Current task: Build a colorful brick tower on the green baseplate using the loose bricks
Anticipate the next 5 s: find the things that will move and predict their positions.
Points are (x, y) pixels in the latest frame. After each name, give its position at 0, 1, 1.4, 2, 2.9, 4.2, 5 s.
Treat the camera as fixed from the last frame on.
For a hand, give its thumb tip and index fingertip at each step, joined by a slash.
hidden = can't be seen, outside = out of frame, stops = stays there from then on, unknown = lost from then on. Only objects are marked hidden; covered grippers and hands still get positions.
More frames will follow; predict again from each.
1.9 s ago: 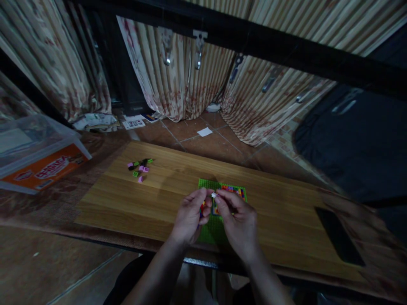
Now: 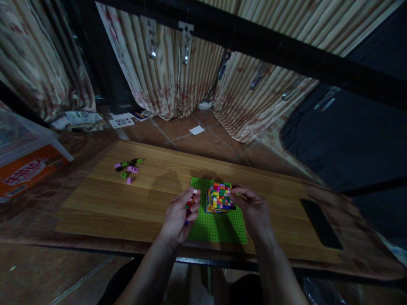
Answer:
handful of small colorful bricks: (189, 208) (198, 213) (202, 213) (197, 208) (198, 206) (186, 205) (183, 201)
small pale pink brick: (195, 191) (206, 197) (208, 200) hidden hidden hidden hidden
left hand: (198, 191)/(198, 193) (207, 192)/(209, 201) (208, 193)/(209, 206) (203, 188)/(206, 195) (212, 193)/(219, 197) (185, 187)/(192, 183) (181, 184)/(190, 180)
right hand: (230, 194)/(232, 194) (217, 196)/(209, 190) (212, 200)/(204, 198) (222, 190)/(218, 188) (221, 189)/(218, 185) (217, 198)/(214, 193) (192, 220)/(186, 222)

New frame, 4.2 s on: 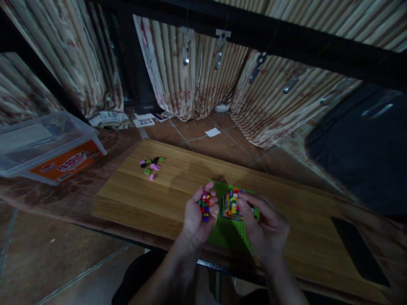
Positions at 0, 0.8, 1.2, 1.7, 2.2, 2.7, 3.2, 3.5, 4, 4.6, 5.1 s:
left hand: (205, 187)/(212, 184) (203, 183)/(211, 181) (205, 185)/(214, 183) (217, 195)/(223, 194) (218, 195)/(223, 195) (218, 195)/(222, 195) (212, 189)/(218, 189) (204, 185)/(215, 181) (203, 186)/(217, 181) (212, 186)/(217, 194) (208, 189)/(218, 194)
right hand: (240, 202)/(236, 197) (212, 221)/(206, 222) (212, 221)/(206, 223) (257, 204)/(255, 203) (249, 200)/(247, 199) (248, 199)/(254, 198) (251, 200)/(261, 203) (231, 214)/(229, 215) (209, 219)/(206, 221) (255, 202)/(251, 199) (248, 201)/(241, 200)

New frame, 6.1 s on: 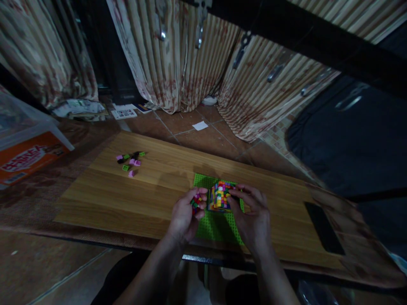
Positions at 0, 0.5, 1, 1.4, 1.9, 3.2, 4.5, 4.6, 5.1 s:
left hand: (201, 191)/(205, 192) (202, 190)/(206, 192) (202, 190)/(206, 192) (201, 190)/(205, 192) (202, 190)/(205, 192) (191, 182)/(201, 177) (195, 190)/(200, 189) stops
right hand: (232, 198)/(229, 193) (242, 194)/(240, 191) (232, 195)/(224, 193) (232, 195)/(227, 194) (231, 192)/(231, 192) (205, 207)/(201, 199) (229, 195)/(224, 193) stops

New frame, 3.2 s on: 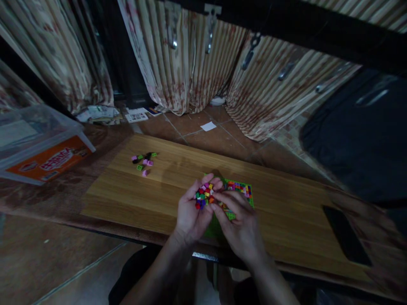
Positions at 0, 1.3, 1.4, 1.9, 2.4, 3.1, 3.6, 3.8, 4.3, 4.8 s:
handful of small colorful bricks: (204, 196) (203, 198) (203, 198) (201, 200) (202, 200) (201, 198) (204, 195) (203, 194) (202, 199) (210, 201)
left hand: (200, 181)/(211, 177) (204, 189)/(210, 188) (204, 189)/(210, 188) (205, 189)/(209, 188) (205, 189)/(210, 188) (203, 187)/(208, 187) (197, 180)/(209, 177) (197, 180)/(210, 177) (199, 185)/(206, 184) (216, 187)/(217, 196)
right hand: (215, 206)/(210, 198) (239, 194)/(233, 193) (239, 194)/(233, 193) (239, 196)/(233, 190) (239, 190)/(239, 181) (236, 190)/(236, 181) (227, 202)/(223, 195) (209, 208)/(204, 199) (217, 200)/(211, 193) (223, 194)/(218, 189)

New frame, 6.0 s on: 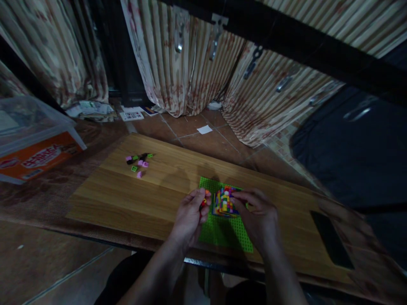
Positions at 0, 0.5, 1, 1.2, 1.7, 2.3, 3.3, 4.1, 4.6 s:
small orange brick: (207, 192) (208, 193) (208, 193) (207, 193) (208, 194) (213, 195) (238, 194) hidden hidden
left hand: (209, 189)/(209, 196) (208, 189)/(209, 196) (209, 190)/(210, 196) (209, 189)/(210, 196) (210, 190)/(210, 197) (213, 192)/(215, 198) (216, 195)/(216, 204) (211, 190)/(210, 199) (208, 188)/(210, 199)
right hand: (233, 198)/(231, 197) (231, 199)/(231, 196) (234, 195)/(235, 189) (233, 194)/(233, 189) (232, 193)/(230, 189) (235, 198)/(229, 190) (238, 198)/(236, 194) (229, 198)/(228, 197) (231, 202)/(226, 197)

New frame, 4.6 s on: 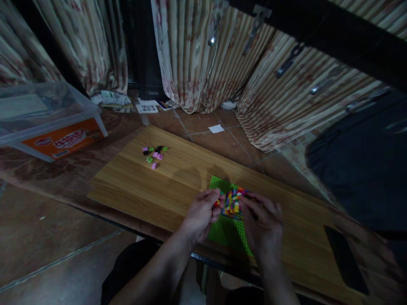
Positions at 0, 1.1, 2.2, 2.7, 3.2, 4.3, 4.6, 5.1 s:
handful of small colorful bricks: (216, 203) (225, 211) stops
left hand: (223, 187)/(223, 198) (236, 198)/(233, 206) (239, 202)/(237, 205) stops
right hand: (244, 204)/(239, 198) (250, 212)/(249, 201) (261, 210)/(258, 207) (260, 208)/(257, 208) (262, 210)/(256, 210) (261, 203)/(257, 201) (261, 203)/(258, 200) (273, 205)/(266, 207)

